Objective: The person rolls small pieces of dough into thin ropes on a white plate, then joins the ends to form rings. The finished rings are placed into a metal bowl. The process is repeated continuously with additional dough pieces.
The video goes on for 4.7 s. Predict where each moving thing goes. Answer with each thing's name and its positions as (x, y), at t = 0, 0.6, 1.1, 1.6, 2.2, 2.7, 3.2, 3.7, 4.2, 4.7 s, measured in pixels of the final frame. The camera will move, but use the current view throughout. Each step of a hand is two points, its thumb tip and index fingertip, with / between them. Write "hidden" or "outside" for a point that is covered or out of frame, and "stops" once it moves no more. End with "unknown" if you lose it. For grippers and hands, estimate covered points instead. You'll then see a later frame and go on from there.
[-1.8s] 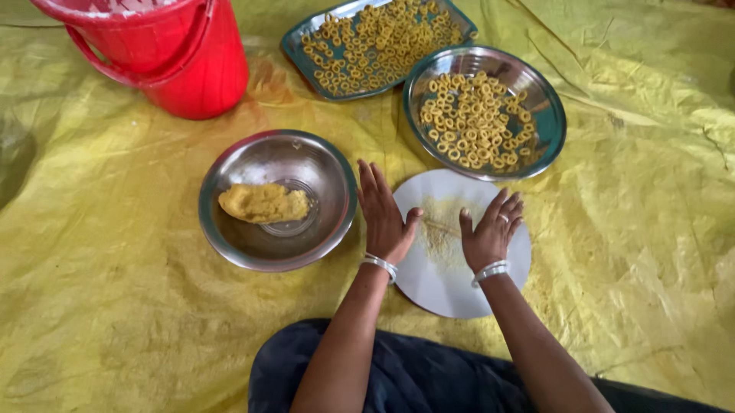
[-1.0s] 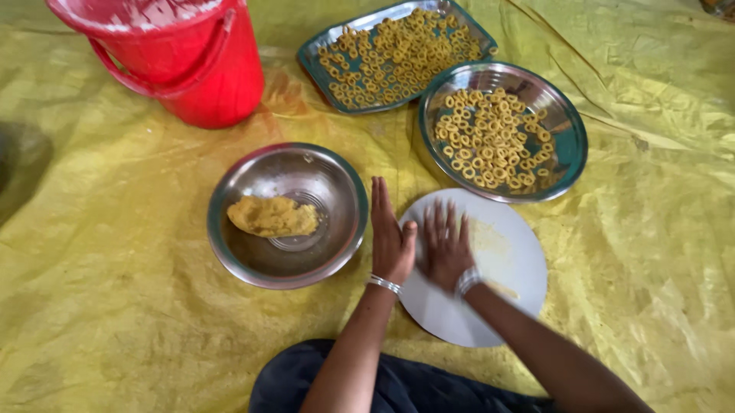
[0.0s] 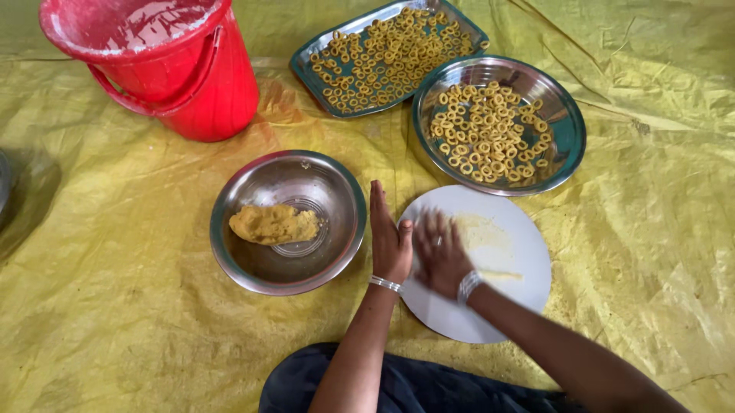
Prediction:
thin yellow dough rope: (485, 274) (445, 240) (481, 288) (493, 259) (467, 234) (456, 250) (437, 262) (445, 265) (464, 267) (482, 248)
right hand: (415, 271)/(419, 222) (438, 237)/(467, 195) (426, 306)/(440, 255) (430, 242)/(458, 200) (470, 210)/(501, 174) (451, 246)/(474, 203) (439, 302)/(434, 252) (469, 277)/(451, 236) (505, 273)/(506, 267) (409, 240)/(428, 198)

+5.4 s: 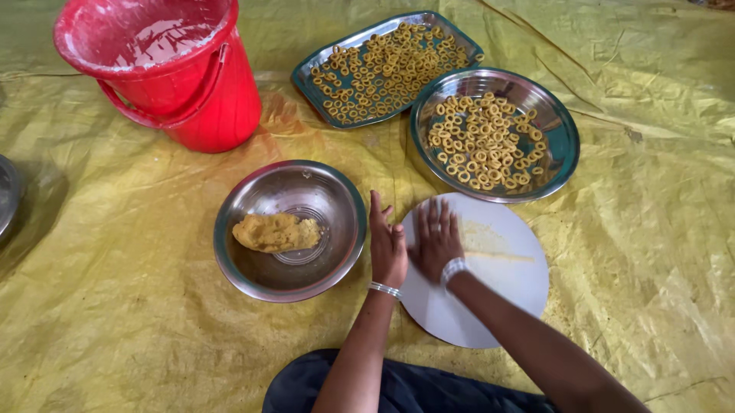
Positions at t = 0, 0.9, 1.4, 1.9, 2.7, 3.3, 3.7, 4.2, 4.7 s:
thin yellow dough rope: (480, 255) (492, 243) (471, 277) (464, 252) (496, 264) (496, 264) (471, 268) (498, 267) (486, 256)
left hand: (400, 225)/(370, 193) (398, 227)/(368, 192) (400, 229)/(369, 193) (402, 228)/(371, 193) outside outside (410, 250)/(421, 255) (426, 254)/(423, 274) (429, 261)/(433, 280)
right hand: (407, 243)/(425, 205) (440, 201)/(473, 175) (474, 285)/(497, 244) (470, 236)/(504, 207) (595, 265)/(599, 254) (591, 264)/(592, 251) (525, 274)/(524, 264) (440, 271)/(437, 258) (537, 209)/(544, 198)

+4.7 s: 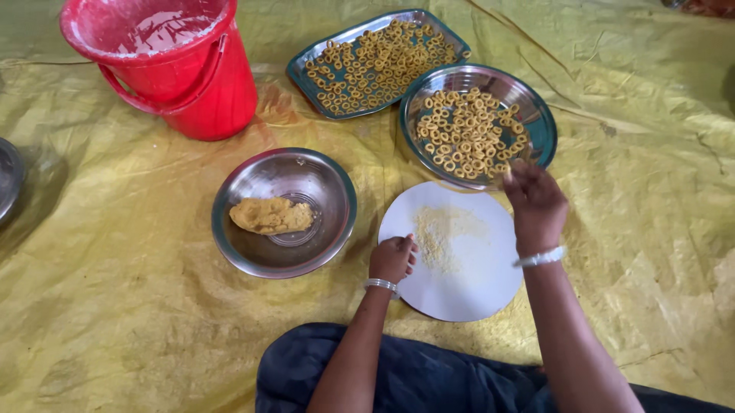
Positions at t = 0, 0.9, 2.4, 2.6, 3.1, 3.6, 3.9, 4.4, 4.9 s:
thin yellow dough rope: (466, 231) (449, 214) (439, 224) (439, 223) (447, 230) (444, 234) stops
small yellow dough ring: hidden hidden hidden hidden (441, 261) (437, 256) (435, 246) (436, 245) (429, 244)
left hand: (412, 236)/(416, 254) (435, 234)/(438, 236) (436, 249)/(426, 229) (437, 260)/(426, 235) (441, 258)/(435, 241) (437, 252)/(435, 239) (436, 242)/(437, 237) (437, 246)/(434, 238) (427, 241)/(426, 230)
right hand: (509, 182)/(516, 171) (465, 242)/(466, 234) (456, 253)/(450, 239) (454, 256)/(438, 243) (459, 256)/(448, 249) (470, 256)/(457, 241) (468, 249)/(463, 239) (464, 248)/(461, 238) (483, 231)/(507, 208)

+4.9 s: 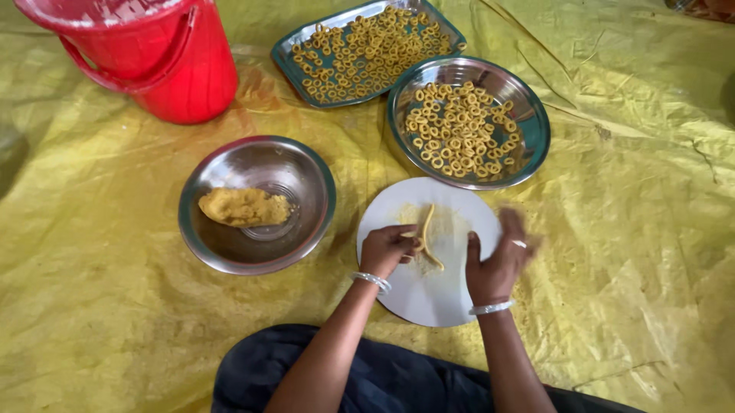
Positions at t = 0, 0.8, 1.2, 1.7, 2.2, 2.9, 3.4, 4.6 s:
thin yellow dough rope: (425, 237) (425, 237) (431, 240) (427, 243) (420, 243) (403, 221) (405, 220) (415, 229)
left hand: (416, 240)/(415, 229) (411, 222)/(411, 211) (401, 213)/(388, 201) (409, 235)/(406, 227) (396, 230)/(384, 215) (363, 219)/(343, 203) (364, 221)/(344, 202) (379, 214)/(359, 201)
right hand: (473, 233)/(500, 211) (504, 166)/(506, 156) (442, 273)/(447, 254) (444, 253)/(447, 246) (458, 255)/(455, 249) (407, 210)/(438, 178) (411, 210)/(435, 178) (422, 235)/(443, 193)

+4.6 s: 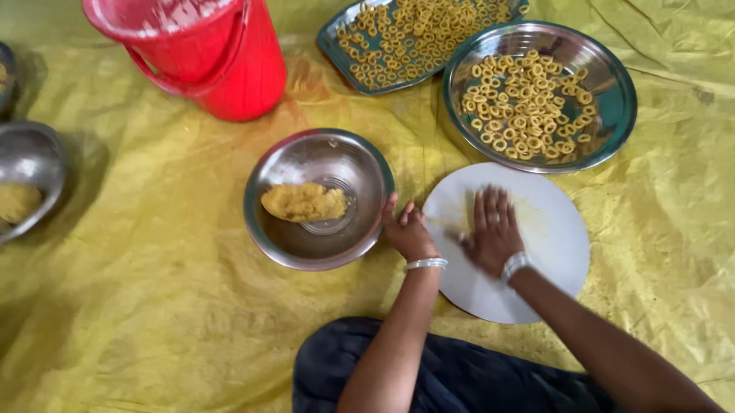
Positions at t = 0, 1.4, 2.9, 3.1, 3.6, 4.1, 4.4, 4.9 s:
thin yellow dough rope: (452, 227) (485, 217) (497, 210) (498, 221) (487, 234) (456, 209) (457, 240) (503, 248)
left hand: (412, 210)/(391, 195) (386, 214)/(368, 199) (389, 208)/(372, 195) (391, 204)/(372, 191) (438, 219)/(436, 175) (443, 220)/(428, 176) (438, 217)/(417, 179) (432, 222)/(430, 223)
right hand: (458, 233)/(482, 190) (412, 190)/(440, 151) (441, 171)/(478, 139) (439, 190)/(477, 157) (523, 192)/(591, 158) (448, 191)/(483, 161) (446, 263)/(475, 220) (442, 244)/(444, 232)

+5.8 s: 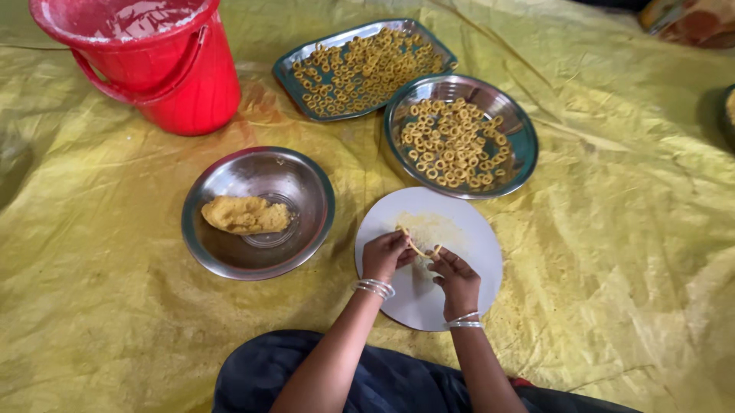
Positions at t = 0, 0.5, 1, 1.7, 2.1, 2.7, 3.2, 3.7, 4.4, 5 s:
thin yellow dough rope: (417, 249) (410, 238) (420, 239) (412, 249) (414, 246) (414, 247) (414, 247) (414, 246) (417, 254) (429, 228)
left hand: (405, 237)/(408, 236) (414, 247)/(410, 229) (416, 251)/(418, 229) (400, 258)/(406, 237) (411, 264)/(404, 233) (417, 267)/(410, 238) (413, 263)/(411, 242) (416, 262)/(416, 247) (383, 221)/(388, 218) (365, 216)/(371, 211)
right hand: (436, 258)/(437, 251) (427, 263)/(429, 250) (427, 264)/(429, 253) (420, 265)/(422, 246) (426, 264)/(420, 252) (435, 260)/(430, 256) (430, 265)/(424, 255) (430, 262)/(426, 250) (476, 181)/(480, 168) (410, 240)/(442, 217)

